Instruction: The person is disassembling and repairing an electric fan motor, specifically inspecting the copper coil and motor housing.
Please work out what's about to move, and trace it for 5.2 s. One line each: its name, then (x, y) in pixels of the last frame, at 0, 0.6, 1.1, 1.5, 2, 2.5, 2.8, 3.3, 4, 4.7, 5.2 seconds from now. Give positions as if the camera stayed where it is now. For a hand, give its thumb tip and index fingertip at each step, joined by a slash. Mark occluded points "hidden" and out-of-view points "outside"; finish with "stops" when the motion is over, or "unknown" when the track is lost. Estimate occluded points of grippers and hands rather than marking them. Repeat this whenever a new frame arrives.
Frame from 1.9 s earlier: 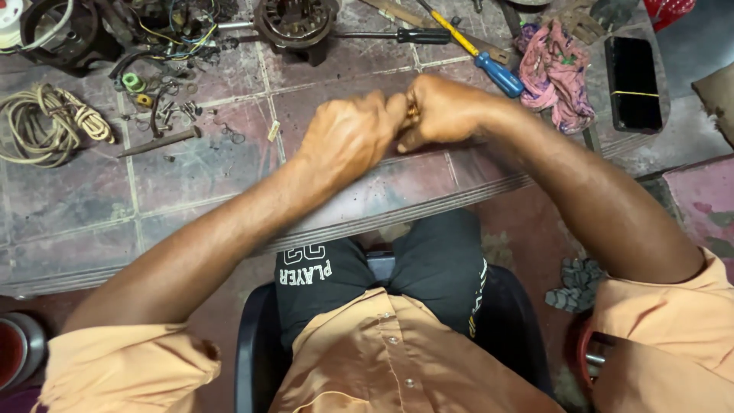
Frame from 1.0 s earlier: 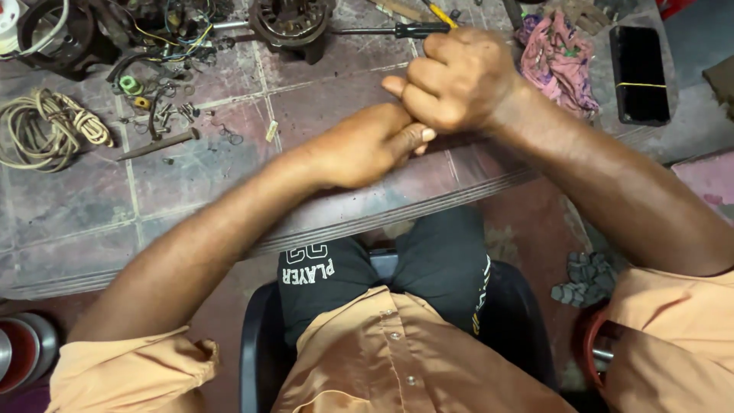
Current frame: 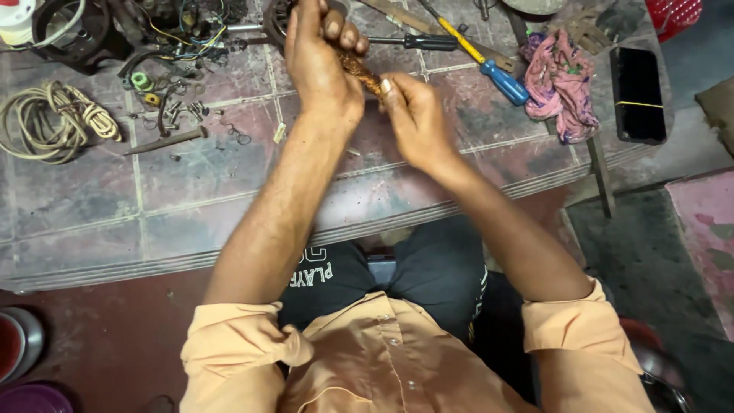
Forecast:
twisted copper wire bundle: (360, 72) (369, 67) (396, 88) (403, 115) (427, 98) (432, 134) (418, 132) (386, 76) (424, 109) (370, 79) (388, 87)
left hand: outside/(323, 12) outside/(346, 8) (364, 94)/(379, 115) (378, 115)/(394, 143) (401, 120)/(395, 133) (415, 154)/(405, 133) (399, 146)/(387, 131) (370, 92)/(382, 109) (401, 139)/(385, 142) (365, 85)/(360, 97) (378, 97)/(382, 119)
right hand: (385, 86)/(376, 89) (405, 81)/(396, 79) (411, 98)/(417, 41) (426, 112)/(423, 86) (443, 107)/(456, 89) (460, 104)/(431, 133) (433, 115)/(408, 152) (405, 120)/(450, 58) (454, 105)/(452, 118) (430, 91)/(408, 84) (388, 107)/(401, 76)

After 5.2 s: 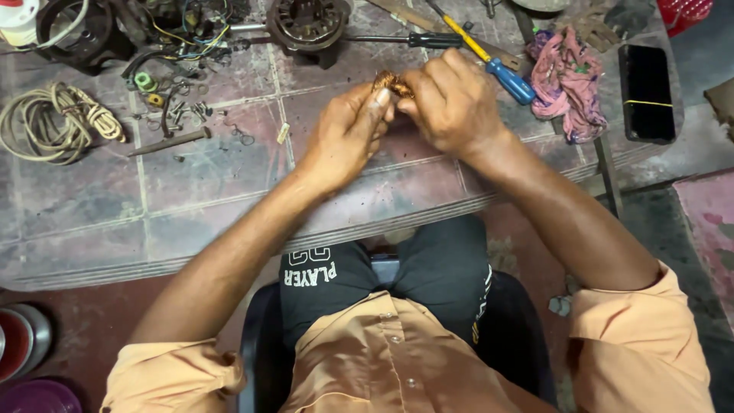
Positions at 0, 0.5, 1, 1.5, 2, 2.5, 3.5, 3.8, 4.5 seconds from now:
twisted copper wire bundle: (391, 84) (414, 129) (398, 106) (419, 164) (404, 139) (378, 169) (374, 147) hidden hidden
left hand: (380, 94)/(385, 117) (411, 149)/(385, 135) (398, 120)/(395, 89) (418, 187)/(419, 140) (422, 152)/(399, 143) (376, 136)/(384, 175) (409, 150)/(372, 140) (350, 133)/(366, 157) (404, 165)/(402, 142)
right hand: (391, 105)/(405, 73) (435, 121)/(418, 161) (401, 125)/(387, 112) (435, 120)/(401, 156) (426, 98)/(415, 141) (381, 135)/(418, 143) (383, 114)/(392, 156) (353, 133)/(379, 144) (367, 137)/(385, 135)

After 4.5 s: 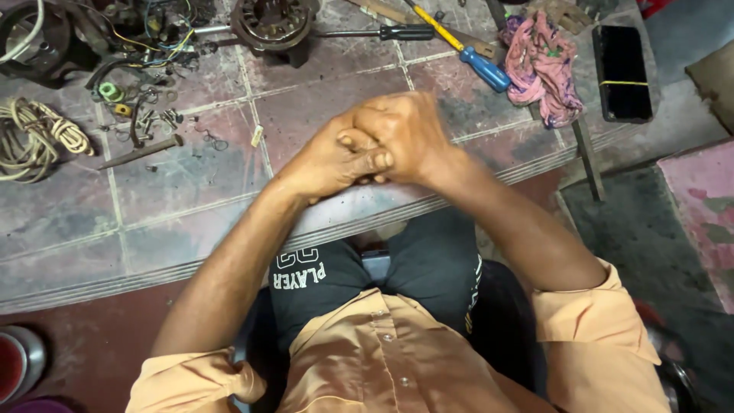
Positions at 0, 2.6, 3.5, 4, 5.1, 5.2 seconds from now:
small cream insulation sleeve: (329, 148) (329, 148) (324, 134) (342, 116) stops
right hand: (343, 135)/(362, 132) (469, 122)/(461, 115) (325, 130)/(318, 123) (338, 185)/(314, 173) (379, 156)/(372, 145) (386, 157)/(382, 147)

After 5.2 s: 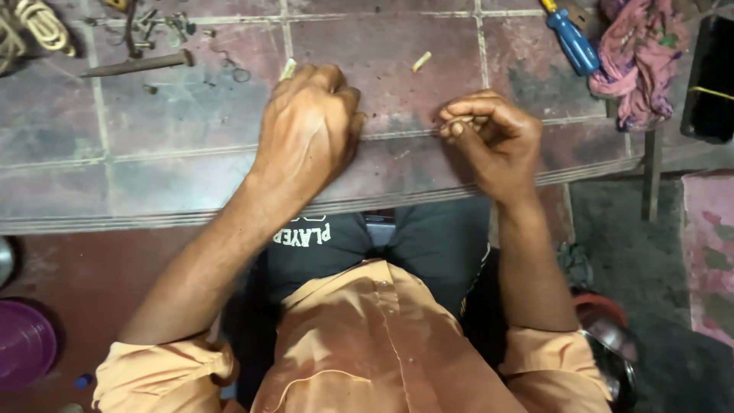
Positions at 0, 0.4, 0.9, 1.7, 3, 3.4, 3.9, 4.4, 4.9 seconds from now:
left hand: (359, 119)/(351, 104) (373, 141)/(388, 112) (397, 148)/(393, 135) (384, 203)/(387, 182) (178, 2)/outside outside (312, 26)/(307, 21) (316, 47)/(324, 31) outside
right hand: (453, 122)/(452, 108) (485, 118)/(487, 111) (536, 120)/(545, 116) (539, 123)/(548, 119) (528, 117)/(537, 110) (527, 114)/(530, 113) (529, 112)/(532, 111) (534, 111)/(537, 111) (485, 147)/(479, 143)

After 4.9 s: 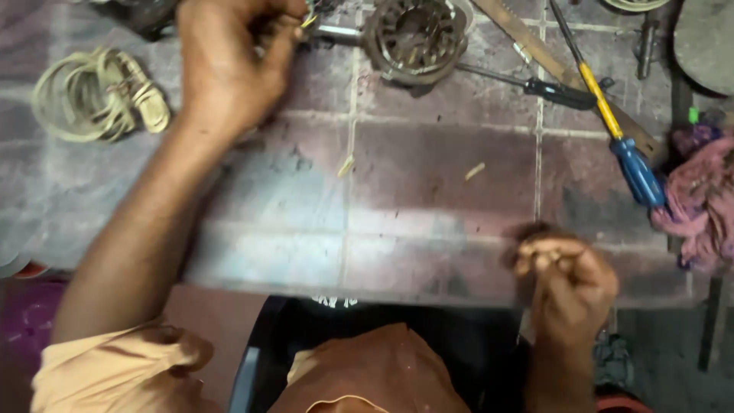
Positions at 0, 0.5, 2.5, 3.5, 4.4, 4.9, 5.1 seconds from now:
round metal motor stator housing: (415, 39) (382, 71) (417, 140) (618, 140) (625, 138) stops
rotary switch with colored wires: (288, 13) (288, 13) outside outside outside outside outside
pile of black debris: hidden outside outside outside (336, 17) (362, 73) (370, 90)
short white tube: hidden hidden (329, 30) (329, 30) (329, 30) (334, 72) (334, 69)
left hand: (293, 29)/(303, 24) (364, 137)/(369, 27) outside (303, 5)/outside outside unknown
right hand: (544, 258)/(539, 254) (468, 271)/(467, 263) (498, 220)/(524, 180) (576, 175)/(628, 91) (350, 55)/(348, 15) (347, 38)/outside (354, 62)/(336, 41)

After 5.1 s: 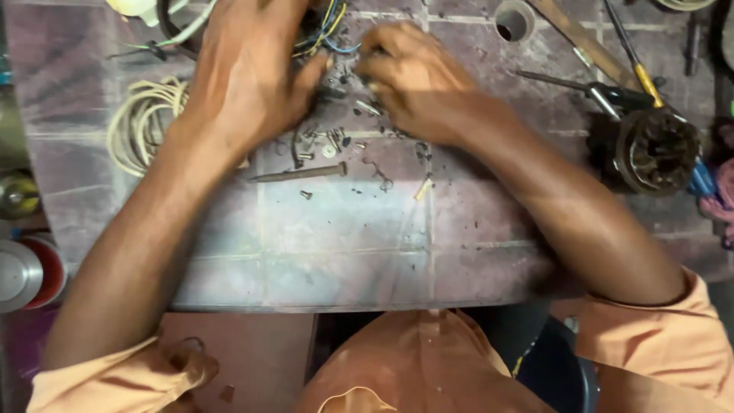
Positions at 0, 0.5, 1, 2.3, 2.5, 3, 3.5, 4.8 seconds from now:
rotary switch with colored wires: (327, 25) (320, 93) (320, 93) (320, 93) (320, 93) (320, 93) (320, 93) hidden
pile of black debris: (404, 126) (457, 167) (461, 183) (452, 169) stops
short white tube: (367, 108) (376, 123) (385, 140) stops
thin wire strand: hidden hidden hidden (453, 155) (481, 142) (499, 147) (518, 152) (518, 152)
left hand: (322, 60)/(315, 12) (409, 179)/(413, 154) (446, 205)/(444, 175) (408, 139)/(410, 139) (415, 147)/(417, 145) (420, 157)/(425, 156) (475, 199)/(485, 197) (497, 206)/(509, 200)
right hand: (380, 93)/(360, 71) (535, 173)/(528, 170) (463, 195)/(458, 168) (476, 144)/(474, 143) (505, 134)/(505, 130) (537, 149)/(548, 133) (548, 201)/(536, 191) (572, 211)/(576, 211)

